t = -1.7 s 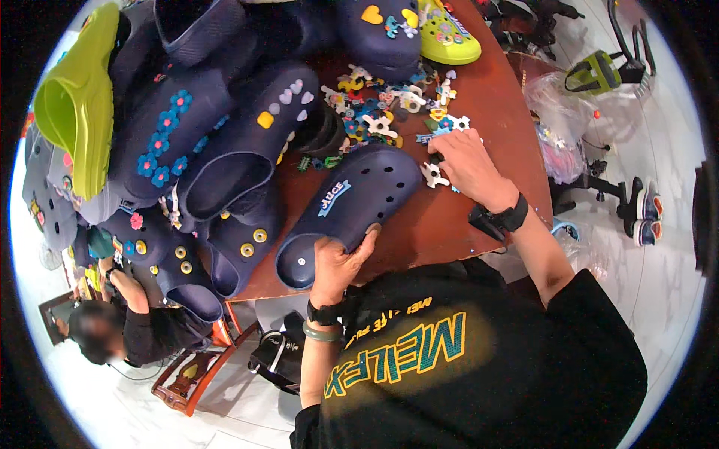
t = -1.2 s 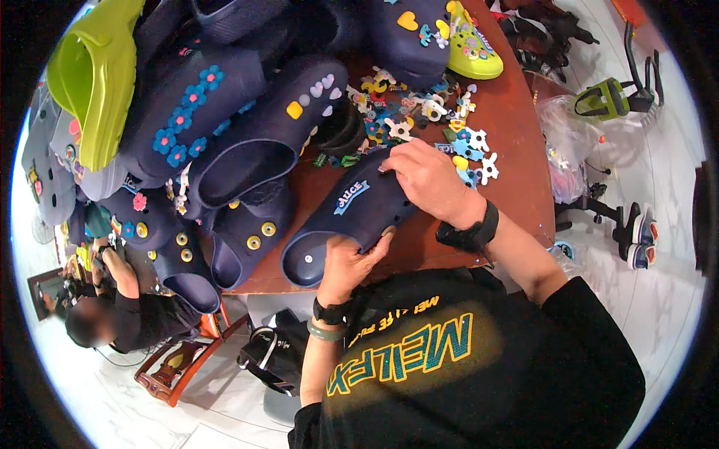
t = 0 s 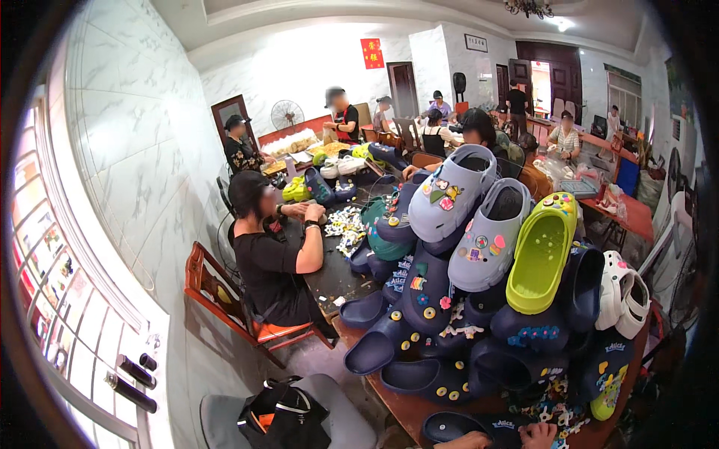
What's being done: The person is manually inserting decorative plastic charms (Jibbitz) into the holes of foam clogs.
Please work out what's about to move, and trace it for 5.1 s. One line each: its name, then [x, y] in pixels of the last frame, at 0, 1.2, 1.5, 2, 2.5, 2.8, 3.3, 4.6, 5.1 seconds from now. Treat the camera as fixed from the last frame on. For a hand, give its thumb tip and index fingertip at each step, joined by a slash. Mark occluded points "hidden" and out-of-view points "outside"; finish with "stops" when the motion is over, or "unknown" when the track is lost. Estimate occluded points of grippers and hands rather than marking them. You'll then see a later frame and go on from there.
blue Alice banner charm: hidden hidden hidden hidden outside outside [533, 432] [516, 445] [511, 447]
left hand: outside outside/[471, 447] outside/[469, 446] outside outside outside/[466, 445] stops
right hand: [526, 441]/[524, 429] outside/[539, 448] outside outside outside outside [524, 442]/[530, 437] outside/[513, 445] outside/[512, 448]

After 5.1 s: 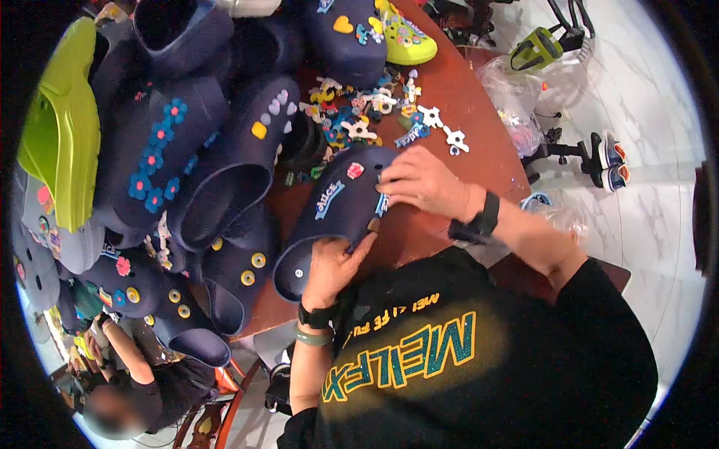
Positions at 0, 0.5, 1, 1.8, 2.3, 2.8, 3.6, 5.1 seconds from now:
navy clog with Alice charm: [337, 213] [341, 214] [333, 214] [328, 225] [326, 228] [327, 233] [362, 159] outside
small pink and red charm: [355, 171] [355, 171] [355, 171] [355, 171] [355, 171] [348, 180] [376, 79] hidden
blue Alice banner charm: [382, 203] [384, 198] [384, 198] [384, 198] [384, 198] [379, 204] [429, 100] hidden
left hand: [371, 239]/[349, 253] [367, 244]/[355, 246] [369, 239]/[356, 244] [384, 222]/[366, 232] [386, 222]/[369, 228] [301, 270]/[285, 267] [328, 273]/[312, 234] outside
right hand: [392, 206]/[385, 195] [434, 144]/[434, 139] [409, 123]/[403, 114] [402, 165]/[389, 162] [408, 178]/[393, 170] [415, 179]/[408, 167] [427, 193]/[423, 156] [439, 191]/[419, 170]

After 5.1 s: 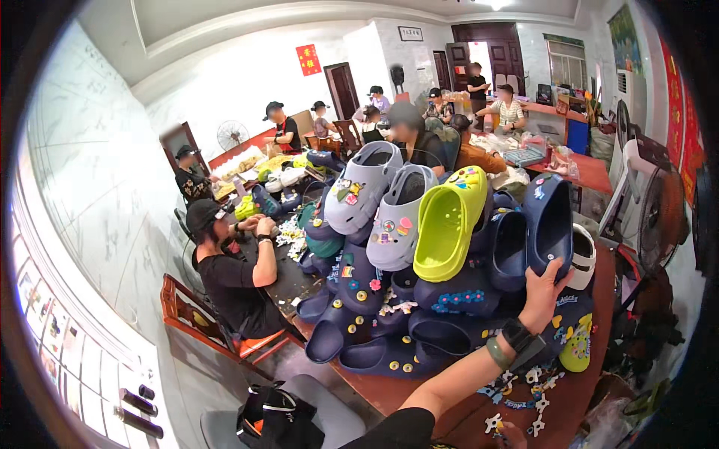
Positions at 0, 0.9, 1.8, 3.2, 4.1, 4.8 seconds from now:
navy clog with Alice charm: [548, 228] [552, 234] [552, 243] [552, 243] [558, 256] [558, 252]
white clog with yellow heart and Alice charms: [583, 256] [583, 256] [583, 256] [583, 256] [589, 258] [603, 292]
left hand: [559, 261]/[556, 253] [557, 264]/[565, 265] [357, 355]/[360, 361] [464, 417]/[469, 379] [538, 316]/[540, 293] [532, 310]/[532, 298]
right hand: [499, 446]/[506, 426] [505, 446]/[508, 432] [494, 443]/[537, 418] [528, 386]/[537, 381] [596, 261]/[595, 258] [613, 290]/[616, 285]

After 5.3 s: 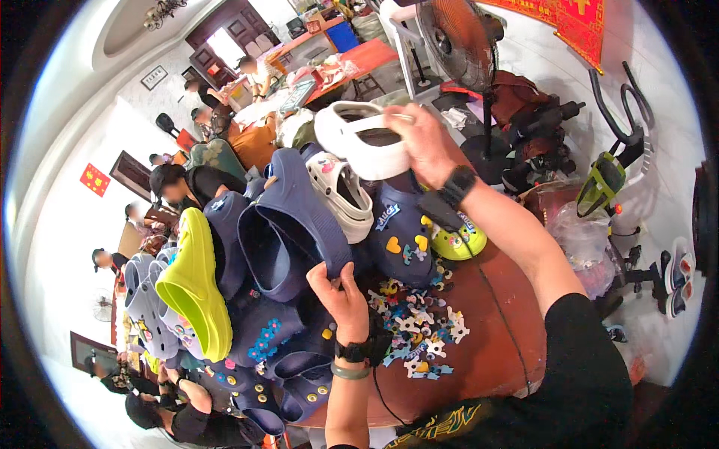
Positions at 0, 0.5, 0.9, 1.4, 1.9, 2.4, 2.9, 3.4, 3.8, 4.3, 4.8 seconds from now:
navy clog with Alice charm: [306, 213] [304, 215] [357, 213] stops
white clog with yellow heart and Alice charms: [364, 139] [301, 72] [534, 16] [624, 294] [591, 342] [589, 319] [516, 307] [495, 301] [499, 322] [496, 348] [489, 350]
white clog with small colorful charms: [340, 196] [324, 191] [487, 298] [512, 390] [489, 420] [493, 393] [522, 382] [454, 376] [428, 377] [395, 388] [390, 383]
left hand: [350, 266]/[332, 263] [350, 254]/[335, 251] [384, 246]/[374, 238] [456, 396]/[458, 328] [445, 382]/[443, 382] [474, 405]/[491, 371] [493, 405]/[507, 367] [471, 394]/[479, 375] [428, 377]/[436, 371] [397, 390]/[413, 388] [370, 392]/[361, 374]
right hand: [389, 117]/[389, 114] [362, 16]/[374, 24] unknown

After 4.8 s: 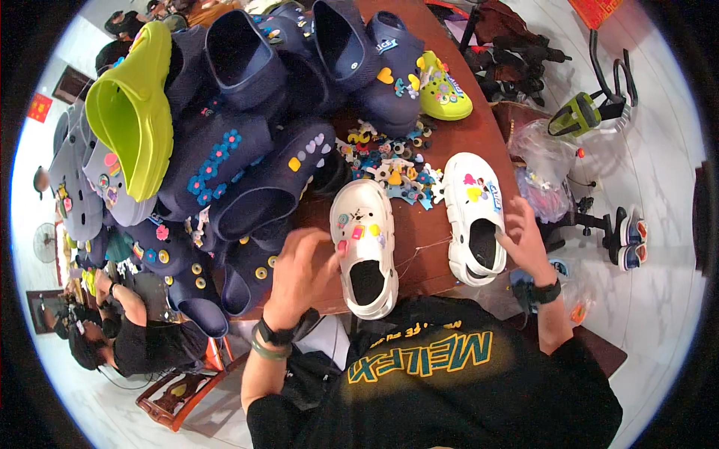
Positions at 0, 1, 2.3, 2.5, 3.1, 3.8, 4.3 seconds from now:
white clog with yellow heart and Alice charms: [474, 218] [422, 231] stops
white clog with small colorful charms: [364, 247] [360, 246] [368, 236] [373, 229] [373, 239] [374, 242] [375, 232]
pink cup-shaped charm: [342, 247] [342, 247] hidden hidden [344, 240] [354, 237] [352, 228]
left hand: [338, 260]/[328, 233] [341, 262]/[323, 224] [357, 232]/[349, 216] [362, 217]/[352, 216] [364, 226]/[351, 225] [364, 229]/[343, 215] [357, 240]/[336, 221]
right hand: [500, 234]/[513, 203] [453, 250]/[456, 214] [360, 196]/[365, 187] [372, 177]/[374, 166] [368, 232]/[364, 224] [374, 230]/[362, 221] [355, 233]/[356, 225]

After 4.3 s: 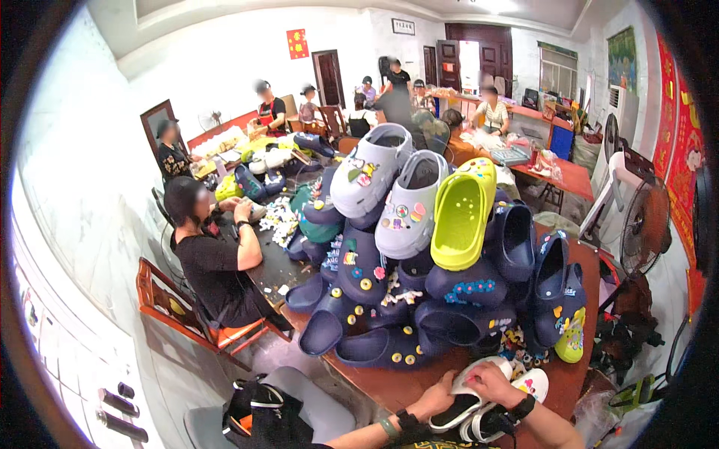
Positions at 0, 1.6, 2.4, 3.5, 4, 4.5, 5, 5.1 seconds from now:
pink cup-shaped charm: [476, 379] [502, 366] [502, 366] hidden hidden hidden hidden hidden
left hand: [457, 391]/[454, 371] [485, 352]/[480, 333] [516, 314]/[517, 278] [455, 404]/[470, 376] [446, 394]/[470, 372] [442, 396]/[469, 376] [439, 399]/[466, 377] [447, 400]/[473, 377]
right hand: [464, 385]/[468, 382] [577, 366]/[582, 342] [589, 365]/[590, 344] [498, 378]/[499, 369] [492, 381]/[489, 367] [481, 383]/[486, 376] [474, 383]/[479, 379] [479, 381]/[485, 380]

